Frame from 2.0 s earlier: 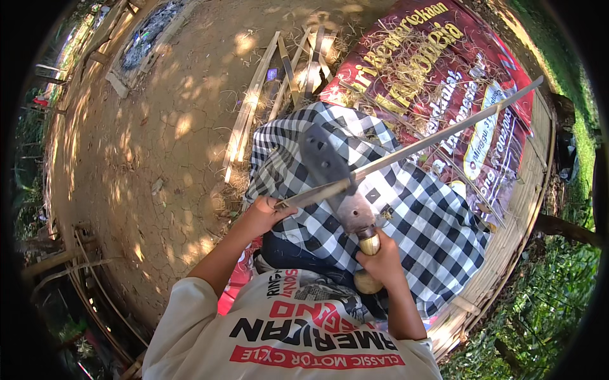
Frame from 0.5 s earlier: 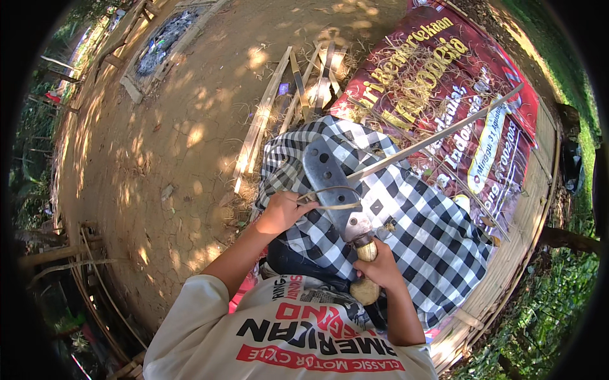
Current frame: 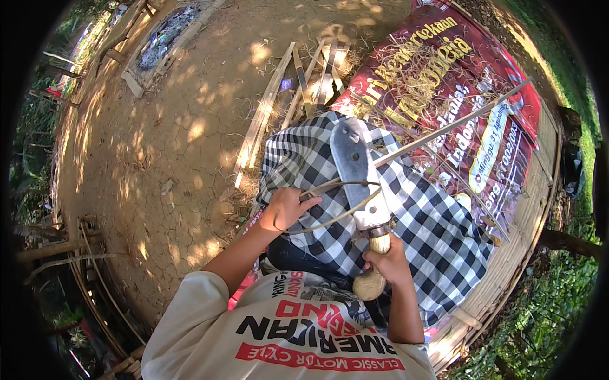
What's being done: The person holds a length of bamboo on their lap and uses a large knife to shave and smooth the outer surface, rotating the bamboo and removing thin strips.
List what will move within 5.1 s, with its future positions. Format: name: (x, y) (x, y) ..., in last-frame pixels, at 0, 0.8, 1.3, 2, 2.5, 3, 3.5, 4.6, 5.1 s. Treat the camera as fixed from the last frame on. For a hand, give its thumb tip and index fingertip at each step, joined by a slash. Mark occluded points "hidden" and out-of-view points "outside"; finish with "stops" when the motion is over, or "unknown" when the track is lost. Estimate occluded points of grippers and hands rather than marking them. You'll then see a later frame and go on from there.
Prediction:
large knife with wooden handle: (365, 195) (356, 204) (442, 191) (402, 152) (411, 161) (450, 191) (523, 226) (425, 173) (442, 175)
long dark bamboo strip: (411, 147) (407, 141) (415, 111) (386, 185) (381, 164) (393, 177) (377, 154) (369, 170) (366, 171)
left hand: (321, 200)/(305, 201) (320, 199)/(306, 201) (366, 214)/(350, 232) (379, 265)/(374, 270) (318, 227)/(333, 219) (369, 140)/(385, 126) (305, 131)/(300, 114) (308, 206)/(294, 204) (303, 207)/(292, 211)
right hand: (364, 253)/(366, 240) (359, 266)/(362, 252) (406, 237)/(413, 232) (385, 205)/(396, 186) (392, 214)/(403, 195) (420, 255)/(432, 229) (497, 250)/(505, 245) (447, 208)/(449, 196) (466, 211)/(469, 201)

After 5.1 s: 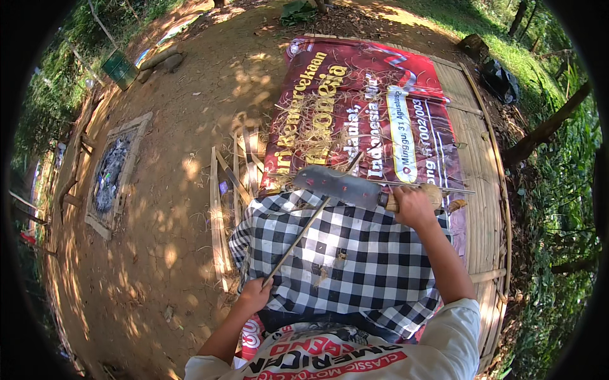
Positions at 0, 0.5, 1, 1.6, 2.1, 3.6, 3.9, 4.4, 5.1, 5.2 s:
large knife with wooden handle: (364, 194) (391, 161) (392, 159) (427, 148) (397, 151) (414, 147) (344, 186) (283, 244) (324, 178) (312, 201)
long dark bamboo strip: (306, 228) (302, 210) (310, 192) (318, 209) (326, 235) (339, 238) (305, 219) (300, 201) (308, 203) (315, 194)
left hand: (272, 281)/(268, 287) (273, 273)/(268, 280) (286, 253)/(280, 252) (277, 272)/(275, 278) (302, 261)/(297, 260) (259, 314)/(256, 316) (262, 310)/(261, 317) (270, 292)/(267, 297) (269, 294)/(266, 298) (265, 296)/(262, 299)
right hand: (402, 205)/(400, 196) (401, 194)/(410, 189) (404, 199)/(410, 188) (418, 186)/(426, 181) (392, 195)/(398, 191) (402, 196)/(407, 186) (372, 230)/(375, 221) (322, 256)/(323, 244) (359, 198)/(360, 189) (353, 208)/(350, 199)

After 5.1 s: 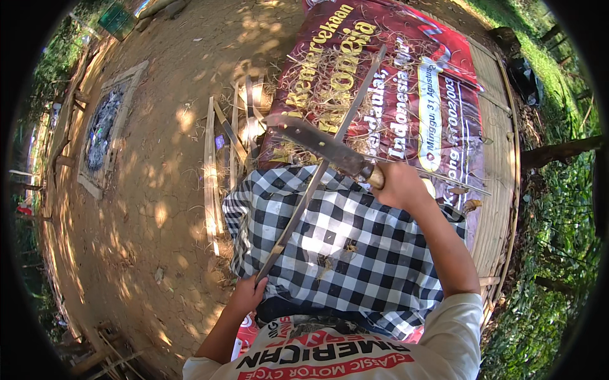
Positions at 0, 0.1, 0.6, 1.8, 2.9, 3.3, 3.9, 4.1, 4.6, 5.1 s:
large knife with wooden handle: (341, 155) (324, 181) (378, 117) (411, 143) (426, 172) (411, 182) (443, 187) (421, 201) (439, 193) (414, 210)
long dark bamboo strip: (316, 178) (325, 167) (328, 165) (335, 185) (348, 207) (345, 208) (352, 213) (344, 218) (349, 216) (343, 220)
left hand: (265, 280)/(261, 282) (260, 281)/(257, 283) (257, 281)/(254, 282) (258, 267)/(252, 273) (259, 261)/(250, 261) (259, 263)/(250, 264) (255, 261)/(248, 258) stops
right hand: (380, 187)/(381, 175) (371, 197)/(369, 185) (410, 156)/(413, 148) (424, 193)/(424, 187) (429, 219)/(428, 209) (413, 234)/(410, 221) (429, 233)/(429, 223) (420, 246)/(419, 236) (430, 241)/(430, 232) (412, 256)/(411, 246)

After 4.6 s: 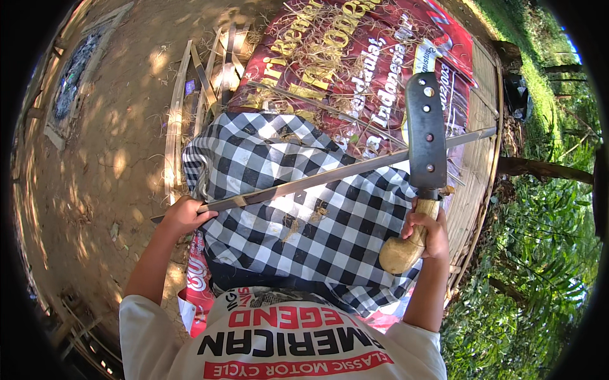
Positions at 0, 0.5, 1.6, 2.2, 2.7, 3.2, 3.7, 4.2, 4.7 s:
large knife with wooden handle: (427, 169) (397, 181) (417, 185) (391, 192) (417, 183) (378, 194) (353, 198) (353, 201) (392, 196)
long dark bamboo strip: (322, 178) (315, 180) (321, 173) (310, 179) (315, 176) (309, 177) (306, 179) (308, 178) (311, 176)
right hand: (411, 218)/(412, 208) (389, 231)/(388, 219) (392, 233)/(392, 224) (387, 240)/(386, 227) (392, 231)/(391, 220) (366, 242)/(366, 231) (352, 252)/(351, 240) (351, 256)/(346, 245) (368, 249)/(367, 237)

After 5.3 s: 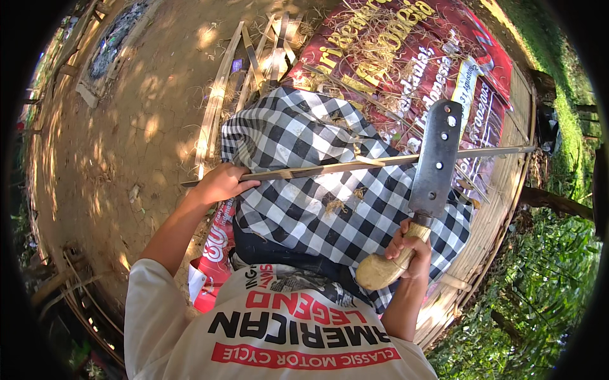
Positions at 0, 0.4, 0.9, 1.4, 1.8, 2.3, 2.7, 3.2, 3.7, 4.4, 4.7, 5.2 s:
large knife with wooden handle: (430, 190) (380, 188) (388, 180) (354, 190) (359, 191) (337, 192) (369, 179) (331, 195) (363, 180) (380, 184) (424, 188) (437, 186)
long dark bamboo strip: (354, 165) (346, 159) (347, 155) (343, 155) (338, 151) (348, 144) (340, 148) (347, 146) (339, 146) (344, 140) stops
right hand: (402, 242)/(402, 230) (378, 245)/(375, 232) (379, 237)/(374, 225) (357, 247)/(353, 235) (363, 249)/(355, 237) (350, 251)/(342, 239) (363, 239)/(357, 226) (344, 250)/(333, 237) (353, 239)/(347, 228) (375, 238)/(369, 225) (400, 225)/(397, 218) (403, 227)/(407, 218)

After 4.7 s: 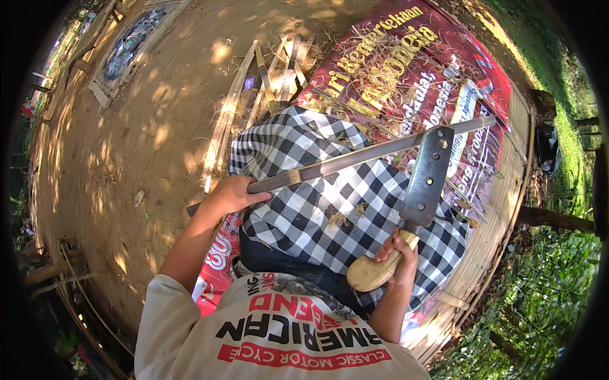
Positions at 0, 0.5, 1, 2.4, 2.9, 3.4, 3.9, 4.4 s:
large knife with wooden handle: (421, 204) (432, 202) (421, 165) (357, 174) (368, 172) (381, 176) (385, 158) (301, 178)
long dark bamboo strip: (347, 160) (350, 160) (354, 156) (347, 171) (342, 166) (348, 163) (356, 152) (348, 139)
left hand: (268, 197)/(252, 190) (269, 194)/(249, 190) (275, 199)/(255, 198) (278, 202)/(256, 201) (280, 201)/(258, 202) (279, 199)/(257, 203) (276, 221)/(250, 221) (282, 213)/(268, 224)
right hand: (398, 238)/(395, 233) (400, 241)/(404, 233) (403, 201)/(403, 200) (351, 227)/(352, 220) (345, 228)/(347, 220) (363, 225)/(367, 220) (377, 218)/(389, 208) (338, 200)/(344, 191)

